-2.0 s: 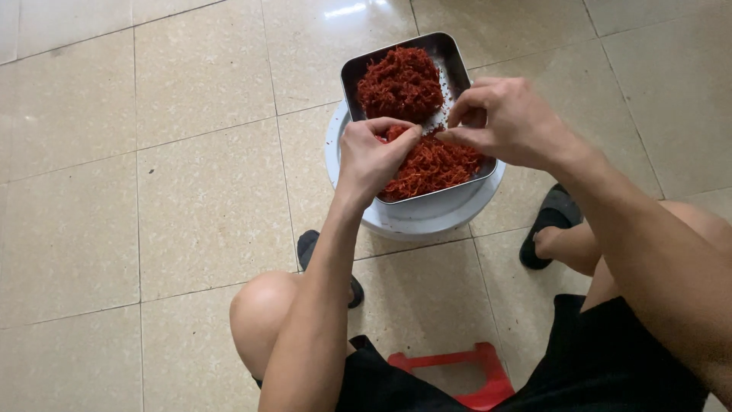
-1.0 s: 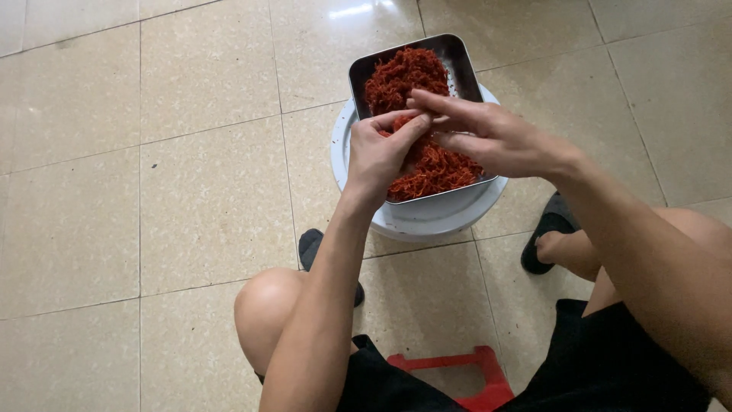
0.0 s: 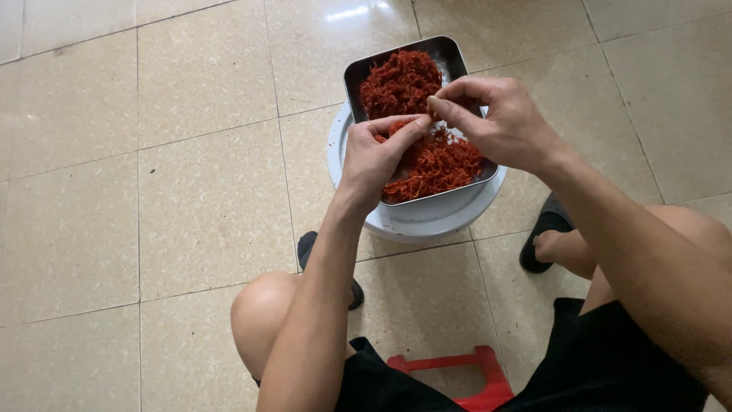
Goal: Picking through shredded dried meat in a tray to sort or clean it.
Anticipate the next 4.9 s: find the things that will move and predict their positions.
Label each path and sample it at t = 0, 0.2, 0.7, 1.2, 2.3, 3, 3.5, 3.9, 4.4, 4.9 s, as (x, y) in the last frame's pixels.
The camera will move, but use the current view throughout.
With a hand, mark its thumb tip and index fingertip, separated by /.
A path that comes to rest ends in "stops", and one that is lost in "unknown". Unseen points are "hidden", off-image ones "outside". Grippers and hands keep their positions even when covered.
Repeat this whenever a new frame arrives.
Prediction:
small clump of red shredded dried meat: (406, 127) (403, 124) (407, 136) (391, 124) (401, 127) (400, 124) (401, 123) (400, 125) (398, 125) (383, 123)
left hand: (422, 122)/(429, 123) (417, 122)/(422, 119) (423, 136)/(427, 132) (396, 124)/(397, 118) (420, 123)/(418, 115) (416, 117)/(417, 110) (419, 120)/(421, 111) (416, 124)/(418, 115) (411, 124)/(412, 116) (395, 111)/(401, 112)
right hand: (434, 112)/(432, 112) (435, 119)/(428, 113) (435, 133)/(433, 128) (451, 106)/(446, 100) (429, 127)/(426, 123) (429, 123)/(425, 119) (427, 117)/(425, 118) (425, 114)/(427, 118) (424, 117)/(425, 120) (445, 115)/(445, 115)

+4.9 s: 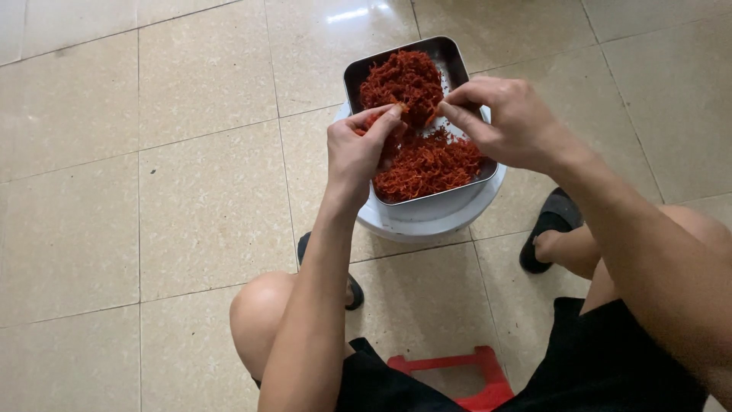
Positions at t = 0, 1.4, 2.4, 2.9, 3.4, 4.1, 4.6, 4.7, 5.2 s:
small clump of red shredded dried meat: (383, 122) (403, 131) (400, 129) (404, 132) (400, 129) (391, 132) (401, 133) stops
left hand: (395, 110)/(401, 111) (412, 122)/(419, 122) (413, 124)/(412, 121) (421, 128)/(420, 125) (419, 129)/(419, 123) (411, 129)/(411, 132) (398, 97)/(417, 109) stops
right hand: (446, 114)/(445, 114) (433, 121)/(427, 120) (440, 124)/(427, 118) (429, 122)/(423, 116) (432, 129)/(428, 123) (442, 129)/(453, 124) (432, 132)/(430, 124) (428, 127)/(425, 125) (430, 107)/(436, 113)

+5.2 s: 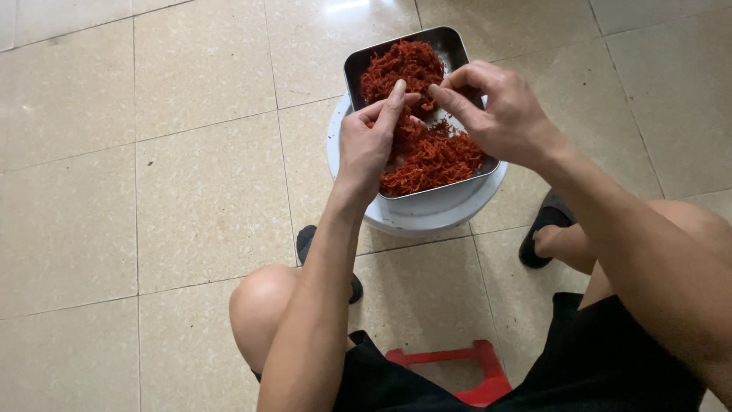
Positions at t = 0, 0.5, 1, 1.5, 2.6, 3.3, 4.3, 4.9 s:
left hand: (400, 90)/(418, 105) (417, 112)/(425, 112) (418, 105)/(425, 128) (407, 103)/(416, 97) (401, 93)/(404, 79) (414, 97)/(419, 97) (426, 120)/(426, 99) (419, 114)/(418, 105)
right hand: (432, 101)/(438, 106) (437, 95)/(448, 98) (440, 92)/(449, 97) (427, 112)/(432, 113) (421, 117)/(420, 120) (447, 87)/(443, 86) (429, 108)/(426, 109) (434, 98)/(432, 100)

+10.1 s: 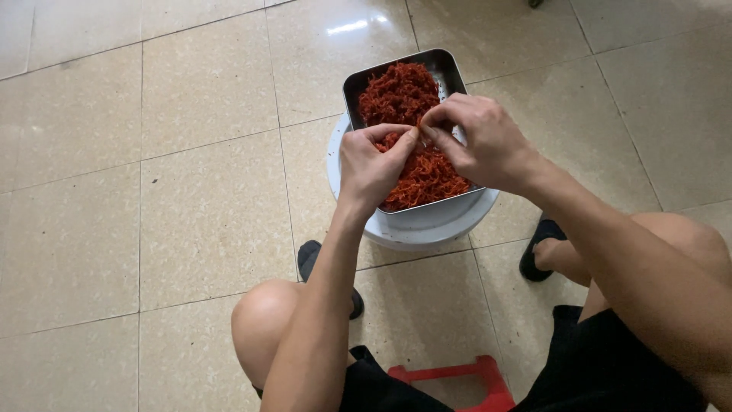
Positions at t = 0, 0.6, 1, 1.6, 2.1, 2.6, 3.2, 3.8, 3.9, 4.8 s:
small clump of red shredded dried meat: (400, 138) (398, 137) (383, 134) (395, 137) (399, 141) (400, 143) (386, 139) (394, 145) (395, 146) (404, 140)
left hand: (413, 134)/(414, 129) (410, 132)/(412, 126) (393, 125)/(393, 121) (406, 133)/(406, 125) (412, 139)/(420, 133) (410, 141)/(420, 135) (392, 135)/(393, 131) (409, 148)/(413, 142) (408, 148)/(415, 141) (404, 125)/(415, 118)
right hand: (429, 131)/(424, 131) (423, 130)/(422, 124) (439, 116)/(433, 110) (435, 131)/(434, 114) (428, 136)/(422, 131) (429, 136)/(425, 132) (442, 122)/(436, 116) (446, 141)/(438, 136) (447, 137)/(432, 132) (423, 114)/(425, 126)

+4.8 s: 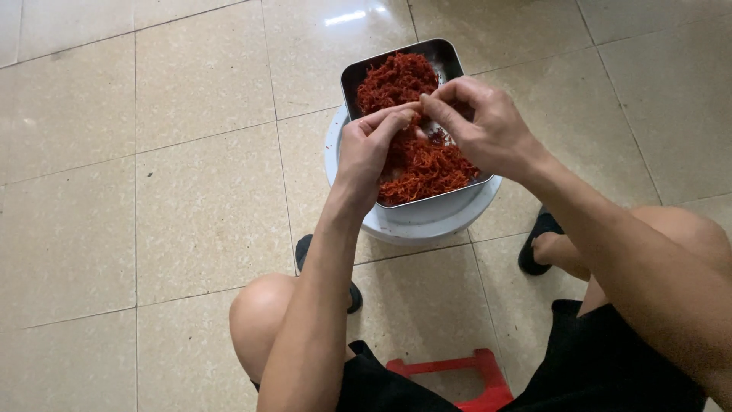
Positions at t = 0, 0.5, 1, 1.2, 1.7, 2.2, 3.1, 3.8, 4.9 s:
left hand: (404, 114)/(415, 107) (403, 117)/(420, 101) (396, 116)/(415, 96) (391, 114)/(407, 94) (397, 116)/(415, 97) (389, 123)/(407, 96) (387, 116)/(404, 90) (410, 109)/(420, 114) (401, 113)/(411, 123)
right hand: (424, 102)/(425, 115) (421, 115)/(421, 119) (441, 87)/(439, 100) (444, 91)/(443, 98) (427, 118)/(426, 131) (439, 107)/(449, 112) (434, 116)/(431, 124) (438, 97)/(445, 113) (436, 107)/(440, 109)

